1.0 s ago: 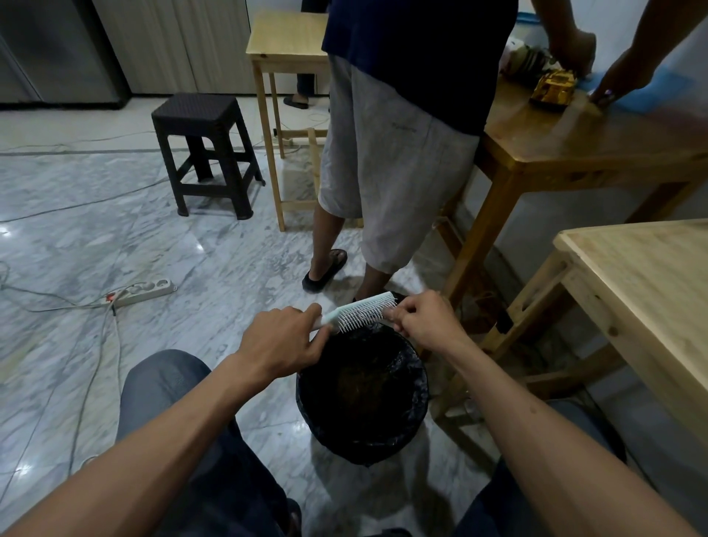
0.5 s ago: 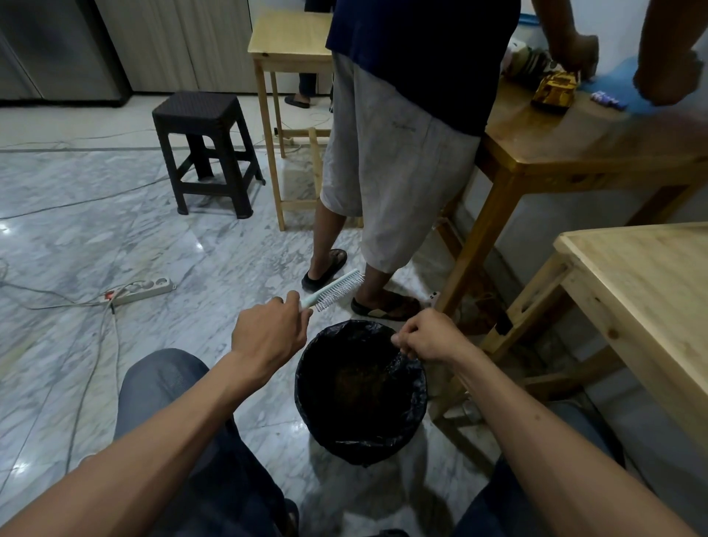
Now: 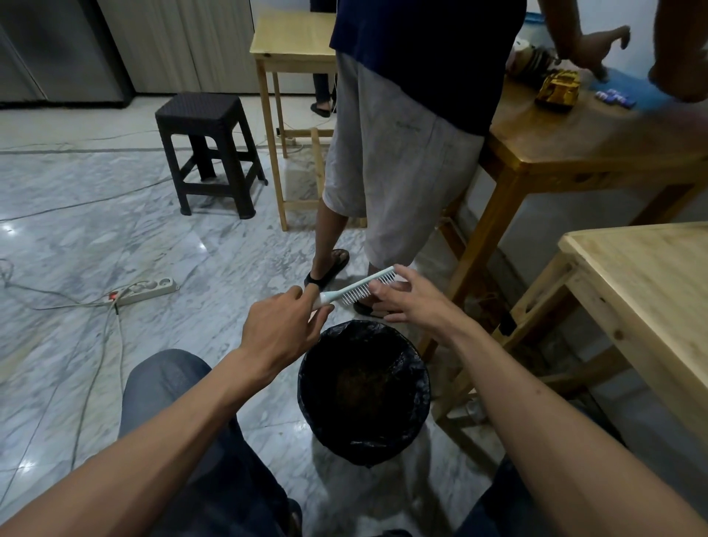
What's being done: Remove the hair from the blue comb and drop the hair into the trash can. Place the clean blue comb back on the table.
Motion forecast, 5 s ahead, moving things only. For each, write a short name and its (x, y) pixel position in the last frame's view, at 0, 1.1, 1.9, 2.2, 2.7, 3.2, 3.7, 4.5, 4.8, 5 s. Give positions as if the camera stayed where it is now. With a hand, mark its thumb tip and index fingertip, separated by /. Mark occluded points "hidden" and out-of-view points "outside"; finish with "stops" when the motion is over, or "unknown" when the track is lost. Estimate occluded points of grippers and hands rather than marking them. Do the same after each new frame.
light blue hairbrush: (345, 291) (361, 285) (344, 258) (355, 268) (357, 278) (389, 263) (582, 238) outside outside outside
left hand: (329, 306)/(309, 303) (337, 300)/(331, 310) (324, 285)/(312, 302) (330, 291)/(318, 299) (333, 300)/(319, 307) (368, 315)/(368, 301) (541, 302)/(535, 278) outside outside outside
right hand: (368, 287)/(379, 272) (361, 291)/(357, 283) (372, 316)/(371, 330) (390, 345)/(376, 316) (380, 271)/(379, 268) (418, 243)/(416, 242) (644, 207)/(640, 205) outside outside outside

